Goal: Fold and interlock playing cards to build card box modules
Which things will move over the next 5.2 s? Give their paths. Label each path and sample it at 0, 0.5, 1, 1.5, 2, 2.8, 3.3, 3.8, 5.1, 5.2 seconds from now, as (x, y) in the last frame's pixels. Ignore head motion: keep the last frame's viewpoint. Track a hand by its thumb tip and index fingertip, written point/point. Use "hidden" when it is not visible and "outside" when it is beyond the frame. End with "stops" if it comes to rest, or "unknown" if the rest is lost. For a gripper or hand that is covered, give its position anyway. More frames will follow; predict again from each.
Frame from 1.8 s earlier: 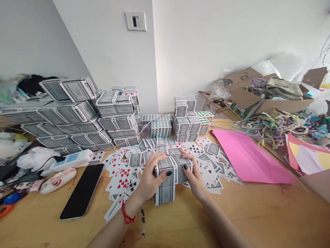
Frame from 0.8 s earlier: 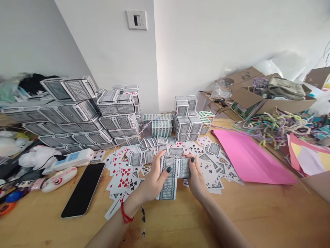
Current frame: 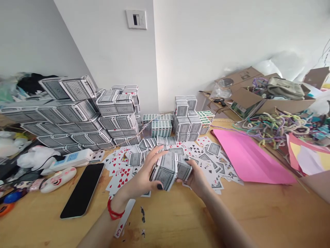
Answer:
L-shaped playing-card box module: (170, 169) (164, 173) (166, 163) (168, 169) (169, 171) (169, 171) (169, 170) (169, 171) (170, 162) (169, 162)
left hand: (166, 189)/(168, 154) (161, 177)/(160, 163) (151, 158)/(153, 151) (164, 186)/(162, 157) (165, 186)/(163, 164) (164, 177)/(168, 160) (159, 167)/(162, 160) (157, 166)/(160, 165) (163, 170)/(167, 166) (163, 170)/(168, 168)
right hand: (185, 161)/(181, 163) (185, 160)/(172, 159) (175, 174)/(179, 156) (174, 178)/(177, 160) (173, 182)/(175, 162) (173, 180)/(174, 164) (177, 175)/(173, 165) (177, 171)/(178, 161) (176, 173)/(170, 166) (176, 172)/(170, 166)

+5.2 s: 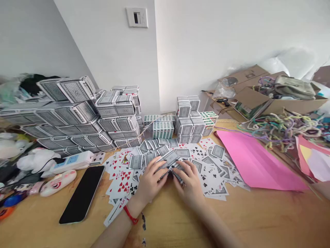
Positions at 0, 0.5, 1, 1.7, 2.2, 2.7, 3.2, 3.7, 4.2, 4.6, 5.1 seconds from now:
L-shaped playing-card box module: (171, 166) (171, 163) (169, 165) (172, 176) (174, 183) (173, 184) (173, 185) (173, 186) (172, 185) stops
left hand: (165, 174)/(169, 172) (166, 174)/(169, 171) (164, 174)/(160, 158) (162, 176)/(157, 160) (160, 172)/(165, 161) (161, 172)/(169, 165) (163, 174)/(169, 168) (164, 174)/(171, 167) (161, 172)/(166, 165) (159, 170)/(162, 161) (160, 164)/(163, 161)
right hand: (178, 177)/(172, 170) (175, 175)/(171, 169) (178, 176)/(181, 160) (185, 167)/(182, 158) (183, 166)/(176, 163) (183, 168)/(177, 163) (183, 169)/(177, 164) (183, 169)/(176, 166) (182, 170)/(176, 167) (182, 170)/(176, 167) (178, 168)/(172, 166)

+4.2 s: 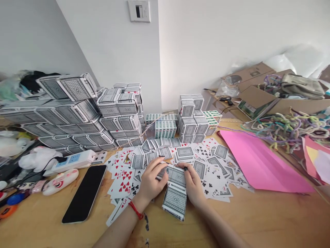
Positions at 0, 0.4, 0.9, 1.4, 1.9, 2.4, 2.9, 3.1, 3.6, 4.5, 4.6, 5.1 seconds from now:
L-shaped playing-card box module: (175, 186) (174, 186) (173, 185) (172, 184) (175, 183) (176, 176) (176, 176) (175, 175) (175, 175) (176, 184) (176, 184) (176, 194)
left hand: (164, 172)/(169, 165) (162, 170)/(165, 161) (163, 164)/(166, 161) (158, 163)/(163, 156) (183, 225)/(187, 201) (163, 192)/(174, 183) (164, 172)/(167, 168) (164, 172)/(167, 170) (166, 171)/(168, 169) (168, 175)/(175, 165) (163, 168)/(170, 163) (165, 175)/(171, 168)
right hand: (186, 171)/(179, 168) (185, 170)/(179, 167) (181, 168)/(175, 166) (182, 167)/(175, 165) (188, 168)/(183, 164) (205, 166)/(202, 159) (183, 171)/(187, 156) (182, 170)/(186, 155) (181, 172)/(187, 156) (184, 167)/(183, 160) (186, 166)/(186, 161) (184, 174)/(178, 168)

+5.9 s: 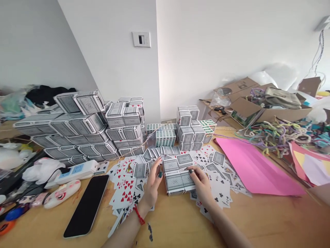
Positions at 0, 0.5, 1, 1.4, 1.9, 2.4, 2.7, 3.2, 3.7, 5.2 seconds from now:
L-shaped playing-card box module: (177, 178) (173, 179) (172, 179) (173, 179) (173, 187) (174, 186) (170, 179) (177, 156) (185, 168) (167, 197)
left hand: (161, 174)/(161, 160) (166, 178)/(162, 160) (165, 177)/(163, 161) (154, 170)/(152, 162) (168, 178)/(169, 168) (165, 176)/(166, 170) (156, 169)/(159, 167) (166, 181)/(174, 189) (165, 189)/(170, 196) (162, 174)/(167, 174)
right hand: (191, 171)/(188, 171) (185, 177)/(181, 174) (185, 183)/(182, 173) (185, 179)/(194, 165) (183, 178)/(186, 169) (184, 175)/(187, 166) (197, 168)/(187, 162) (191, 173)/(188, 162) (186, 177)/(198, 162) (176, 188)/(172, 180)

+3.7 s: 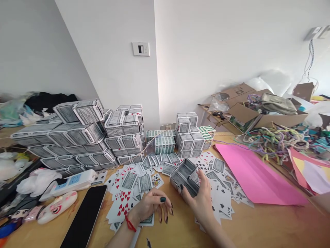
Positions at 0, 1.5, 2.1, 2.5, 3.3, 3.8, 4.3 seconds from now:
L-shaped playing-card box module: (186, 178) (168, 210) (168, 211) (170, 211) (174, 210) (175, 212) (174, 213)
left hand: (165, 201)/(170, 209) (162, 185)/(167, 184) (161, 189)/(168, 187) (159, 191)/(166, 190) (164, 199)/(170, 189) (172, 197)/(171, 200) (173, 196)/(174, 188)
right hand: (187, 187)/(198, 171) (177, 199)/(173, 190) (175, 200)/(169, 196) (174, 201)/(168, 192) (182, 182)/(175, 182) (185, 180)/(174, 184) (183, 182)/(175, 187)

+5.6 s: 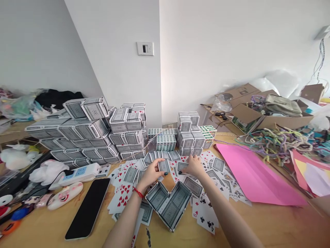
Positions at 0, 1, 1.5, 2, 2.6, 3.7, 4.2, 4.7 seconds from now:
gray-backed playing card: (163, 166) (159, 161) (159, 163) (163, 164) stops
gray-backed playing card: (184, 167) (174, 158) (172, 164) stops
left hand: (166, 174)/(165, 162) (160, 162)/(158, 163) (159, 162)/(158, 164) (163, 164)/(161, 170) (163, 164)/(159, 170) (161, 164)/(161, 171) (160, 165)/(164, 168) (160, 164)/(163, 163)
right hand: (182, 171)/(187, 163) (176, 158)/(177, 161) (173, 162)/(175, 165) stops

